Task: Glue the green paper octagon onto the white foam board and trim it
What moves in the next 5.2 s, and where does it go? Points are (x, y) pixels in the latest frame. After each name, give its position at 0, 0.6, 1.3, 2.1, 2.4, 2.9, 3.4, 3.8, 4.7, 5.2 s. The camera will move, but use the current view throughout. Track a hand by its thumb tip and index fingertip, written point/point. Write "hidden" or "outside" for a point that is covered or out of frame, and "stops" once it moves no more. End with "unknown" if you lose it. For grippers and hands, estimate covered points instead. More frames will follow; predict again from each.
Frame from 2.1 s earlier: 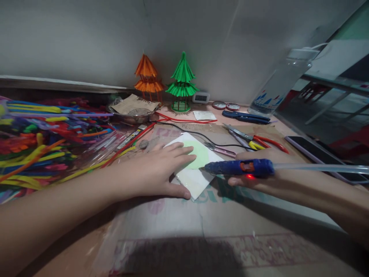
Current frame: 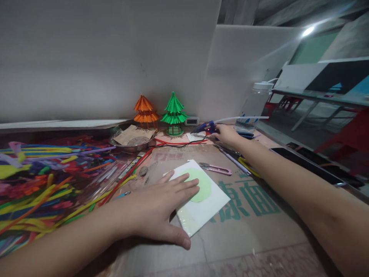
pink thread snips: (217, 168) (217, 168) (214, 164) (211, 171) (212, 171) (207, 192) (205, 192) (219, 165) (217, 168) (213, 178)
left hand: (194, 253)/(203, 190) (187, 248)/(201, 189) (189, 237)/(199, 192) (195, 235)/(198, 201) (193, 236)/(199, 194) (187, 187)/(182, 189) (186, 185)/(184, 186) (188, 185)/(182, 192) (199, 209)/(201, 191) (199, 212)/(196, 202)
right hand: (211, 135)/(213, 133) (219, 141)/(217, 139) (216, 165)/(214, 165) (214, 172)/(211, 173) (214, 172)/(211, 173) (211, 189)/(208, 190) (211, 189)/(205, 191) (216, 171)/(216, 172) (215, 166)/(205, 164) (214, 170)/(201, 166)

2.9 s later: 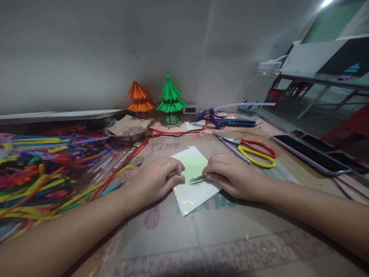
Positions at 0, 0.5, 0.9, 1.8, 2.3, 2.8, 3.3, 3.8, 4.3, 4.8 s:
pink thread snips: (201, 179) (200, 179) (219, 151) (215, 156) (209, 168) (211, 168) (213, 165) (230, 152) (226, 159) (234, 164)
left hand: (182, 175)/(177, 178) (182, 173)/(180, 175) (183, 173)/(178, 180) (194, 196)/(197, 179) (193, 199)/(191, 190) (192, 198)/(195, 186) (192, 203)/(197, 193) (176, 159)/(169, 168) (183, 179)/(180, 154) (181, 174)/(180, 148)
right hand: (207, 176)/(204, 178) (206, 177)/(201, 179) (213, 159)/(212, 160) (211, 153)/(202, 152) (210, 158)/(197, 154) (210, 159)/(197, 155) (210, 160)/(197, 156) (217, 150)/(213, 155) (215, 148)/(211, 140) (240, 146)/(236, 143)

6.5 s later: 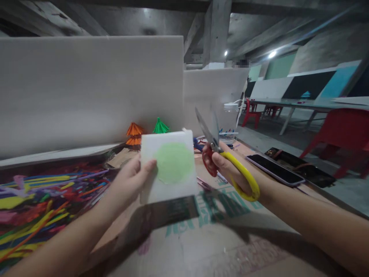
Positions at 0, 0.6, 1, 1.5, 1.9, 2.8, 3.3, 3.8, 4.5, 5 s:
white foam board with green paper octagon: (169, 166) (165, 161) (168, 164) (167, 163) (169, 164) (167, 165) (176, 174) (176, 174) (174, 174) (172, 179)
scissors with red and yellow handles: (217, 152) (216, 169) (215, 169) (214, 170) (215, 170) (212, 170) (213, 172) (212, 170) (211, 172) (203, 180)
left hand: (160, 161)/(162, 158) (152, 152)/(155, 150) (156, 154)/(158, 150) (154, 155)/(158, 149) (156, 155)/(158, 150) (156, 154)/(158, 152) (164, 166)/(166, 160) stops
right hand: (212, 154)/(205, 154) (209, 176)/(203, 171) (210, 176)/(202, 171) (209, 179)/(201, 172) (209, 178)/(200, 173) (205, 180)/(197, 173) (212, 180)/(205, 183) (207, 178)/(202, 181) (206, 179)/(202, 180) (196, 177)/(211, 205)

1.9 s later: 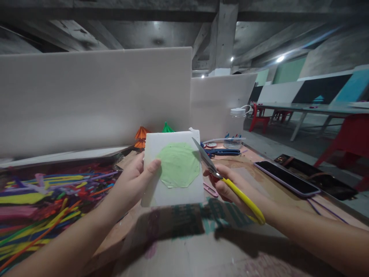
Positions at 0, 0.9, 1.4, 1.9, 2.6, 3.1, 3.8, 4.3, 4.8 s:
white foam board with green paper octagon: (174, 168) (172, 168) (180, 178) (180, 178) (178, 177) (176, 183) (174, 190) (169, 180) (173, 221)
scissors with red and yellow handles: (219, 175) (216, 176) (217, 177) (216, 176) (216, 177) (206, 185) (205, 188) (209, 179) (214, 180)
left hand: (161, 159)/(164, 153) (162, 158)/(164, 156) (170, 169)/(171, 164) stops
right hand: (213, 183)/(205, 178) (210, 185)/(201, 178) (216, 185)/(209, 188) (212, 183)/(207, 186) (211, 184)/(206, 185) (200, 182)/(215, 211) (199, 181)/(211, 210) (209, 184)/(197, 185) (201, 198)/(200, 183)

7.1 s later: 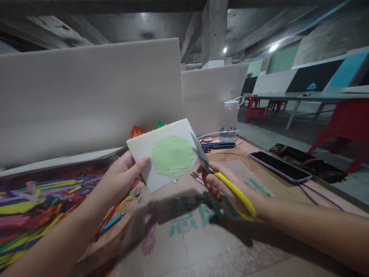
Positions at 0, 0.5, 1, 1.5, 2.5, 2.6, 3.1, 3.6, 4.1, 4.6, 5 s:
white foam board with green paper octagon: (166, 155) (166, 155) (167, 155) (169, 163) (173, 162) (172, 163) (162, 157) (163, 157) (175, 174) (160, 165) (170, 176)
scissors with red and yellow handles: (210, 170) (210, 170) (210, 171) (206, 172) (209, 169) (208, 169) (203, 184) (216, 164) (215, 169) (213, 167) (215, 166)
left hand: (152, 156)/(153, 151) (152, 156)/(153, 151) (151, 156)/(153, 152) (155, 163)/(157, 161) (157, 163)/(160, 164) (157, 163)/(160, 162) (141, 147)/(140, 148) (142, 148)/(142, 148) (165, 164)/(168, 162) (149, 156)/(150, 156) (157, 159)/(158, 162)
right hand: (206, 176)/(200, 176) (204, 177)/(200, 177) (202, 177)/(200, 177) (205, 178)/(201, 185) (203, 176)/(203, 182) (202, 175)/(203, 182) (202, 198)/(191, 190) (201, 182)/(202, 165) (201, 180)/(203, 172) (201, 174)/(201, 166) (199, 180)/(201, 166)

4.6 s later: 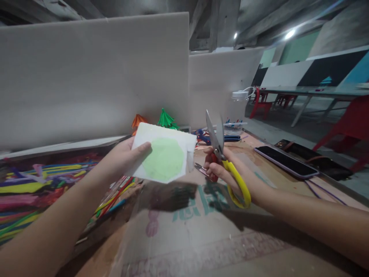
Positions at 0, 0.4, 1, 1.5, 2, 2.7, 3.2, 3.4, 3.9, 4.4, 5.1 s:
white foam board with green paper octagon: (164, 154) (175, 165) (184, 160) (172, 163) (179, 165) (163, 167) (149, 150) (147, 146) (148, 145) (148, 143) (148, 140)
scissors with red and yellow handles: (221, 158) (223, 156) (229, 153) (220, 160) (224, 155) (206, 171) (215, 150) (223, 148) (223, 152) stops
left hand: (154, 143)/(154, 145) (162, 147)/(162, 151) (169, 154)/(171, 152) (164, 152)/(165, 153) (169, 155)/(171, 155) (156, 154)/(160, 152) (140, 142)/(144, 143) (141, 135)/(144, 146) (140, 135)/(143, 143) unknown
right hand: (207, 164)/(206, 156) (205, 170)/(206, 157) (209, 162)/(212, 153) (207, 169)/(207, 161) (207, 169)/(207, 156) (210, 176)/(199, 168) (210, 158)/(207, 151) (221, 154)/(218, 145) (212, 169)/(207, 163) (211, 189)/(205, 187) (186, 174)/(187, 170)

